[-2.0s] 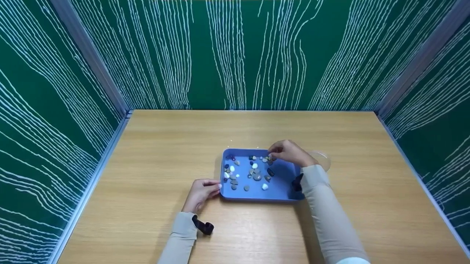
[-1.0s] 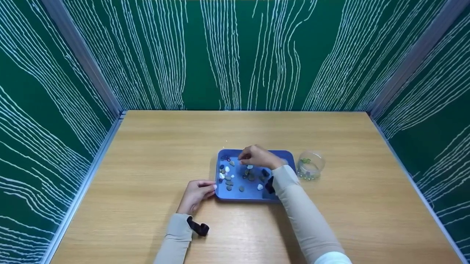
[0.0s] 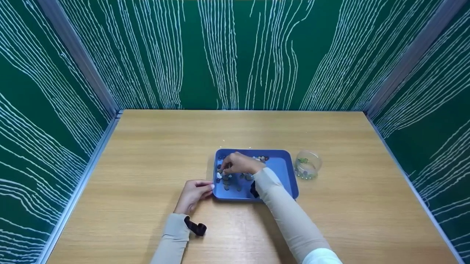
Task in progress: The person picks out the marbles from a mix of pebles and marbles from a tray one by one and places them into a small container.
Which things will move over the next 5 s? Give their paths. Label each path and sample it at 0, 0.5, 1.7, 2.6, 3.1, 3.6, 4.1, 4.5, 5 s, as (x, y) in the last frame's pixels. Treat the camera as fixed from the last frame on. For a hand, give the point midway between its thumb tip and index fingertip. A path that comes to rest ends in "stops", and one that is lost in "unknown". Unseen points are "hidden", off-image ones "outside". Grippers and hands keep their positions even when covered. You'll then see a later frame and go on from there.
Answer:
dark glass marble: (218, 180) (218, 180) (218, 180) (218, 181) (217, 178) (220, 172) (230, 166) (238, 163) (253, 158)
right hand: (231, 171) (228, 174) (227, 180) (227, 180) (228, 177) (232, 172) (239, 167) (248, 162) (262, 158)

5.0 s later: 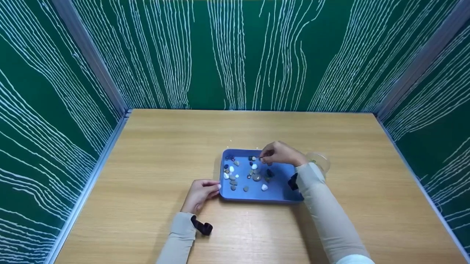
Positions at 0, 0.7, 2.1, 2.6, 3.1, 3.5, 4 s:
dark glass marble: (260, 158) (281, 154) (317, 158) (322, 157) (321, 158) hidden hidden
right hand: (270, 159) (291, 154) (328, 158) (332, 157) (331, 157) (330, 156) (322, 152)

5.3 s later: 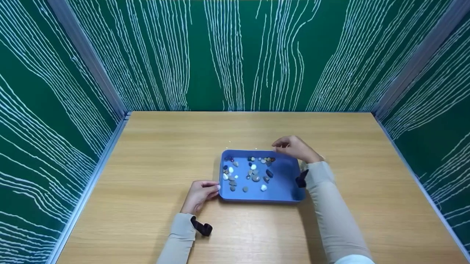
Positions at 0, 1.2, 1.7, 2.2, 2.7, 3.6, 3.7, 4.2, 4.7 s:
right hand: (283, 146) (249, 152) (240, 155) (238, 157) (238, 160) (239, 162) (239, 163) (240, 162) (245, 159)

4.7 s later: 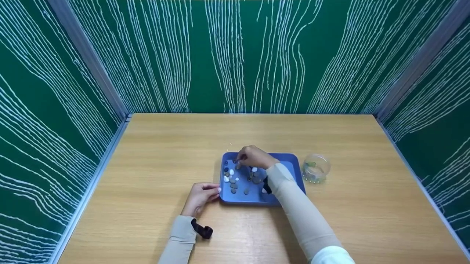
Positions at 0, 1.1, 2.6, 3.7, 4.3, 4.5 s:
blue glass marble: (237, 161) (264, 155) (310, 158) (317, 160) hidden hidden
right hand: (246, 161) (273, 154) (320, 157) (327, 159) stops

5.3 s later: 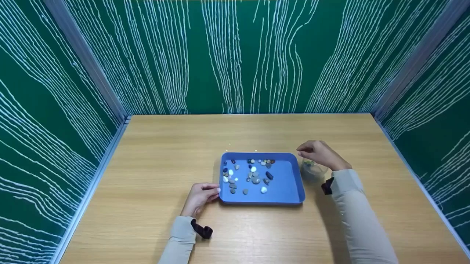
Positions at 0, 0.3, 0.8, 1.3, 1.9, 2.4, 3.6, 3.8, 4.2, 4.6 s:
right hand: (307, 151) (300, 150) (284, 150) (266, 152) (248, 155) (240, 159) (234, 164) stops

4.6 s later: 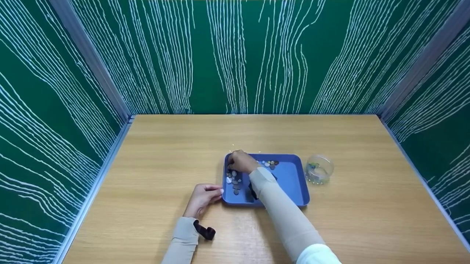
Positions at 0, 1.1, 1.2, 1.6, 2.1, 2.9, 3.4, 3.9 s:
dark blue glass marble: (229, 166) (236, 162) (237, 161) (244, 159) (252, 157) (270, 155) (284, 155) (302, 156)
right hand: (237, 165) (245, 161) (246, 161) (253, 158) (261, 156) (279, 154) (294, 154) (312, 155)

